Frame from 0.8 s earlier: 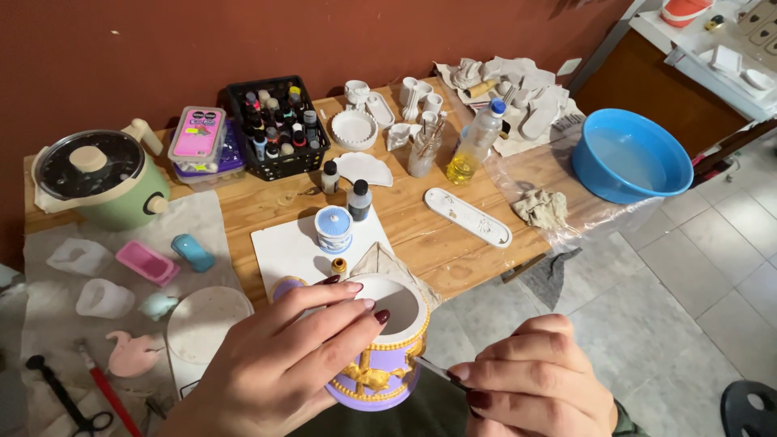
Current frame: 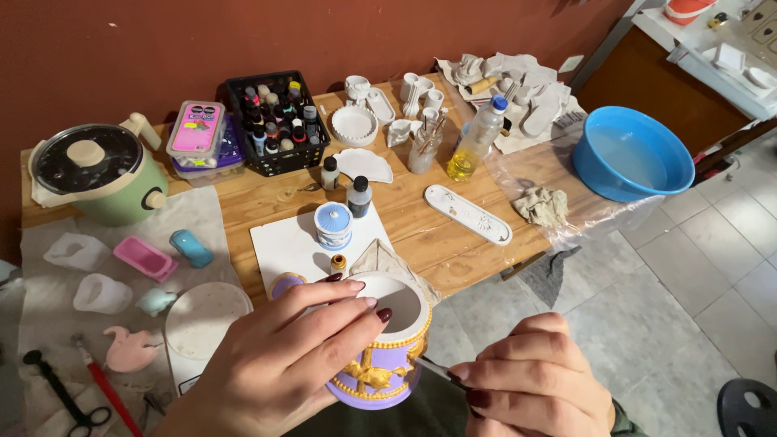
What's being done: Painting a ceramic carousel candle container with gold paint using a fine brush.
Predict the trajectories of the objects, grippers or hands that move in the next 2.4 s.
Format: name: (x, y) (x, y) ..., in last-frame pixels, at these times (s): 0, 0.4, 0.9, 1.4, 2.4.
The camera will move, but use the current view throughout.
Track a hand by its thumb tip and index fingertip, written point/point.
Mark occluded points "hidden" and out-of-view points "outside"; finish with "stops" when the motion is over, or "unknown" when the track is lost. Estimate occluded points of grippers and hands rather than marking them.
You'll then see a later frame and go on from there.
purple and gold carousel container: (379, 345) (380, 346) (376, 344) (375, 342) (375, 365)
thin black paintbrush: (456, 379) (459, 382) (456, 381) (452, 377) (494, 251)
left hand: (346, 370)/(376, 318) (350, 374)/(375, 317) (347, 384)/(373, 315) (350, 379)/(371, 313) (354, 405)/(364, 310)
right hand: (461, 386)/(487, 394) (461, 385)/(488, 394) (462, 389)/(486, 393) (463, 382)/(484, 391) (468, 298)/(466, 285)

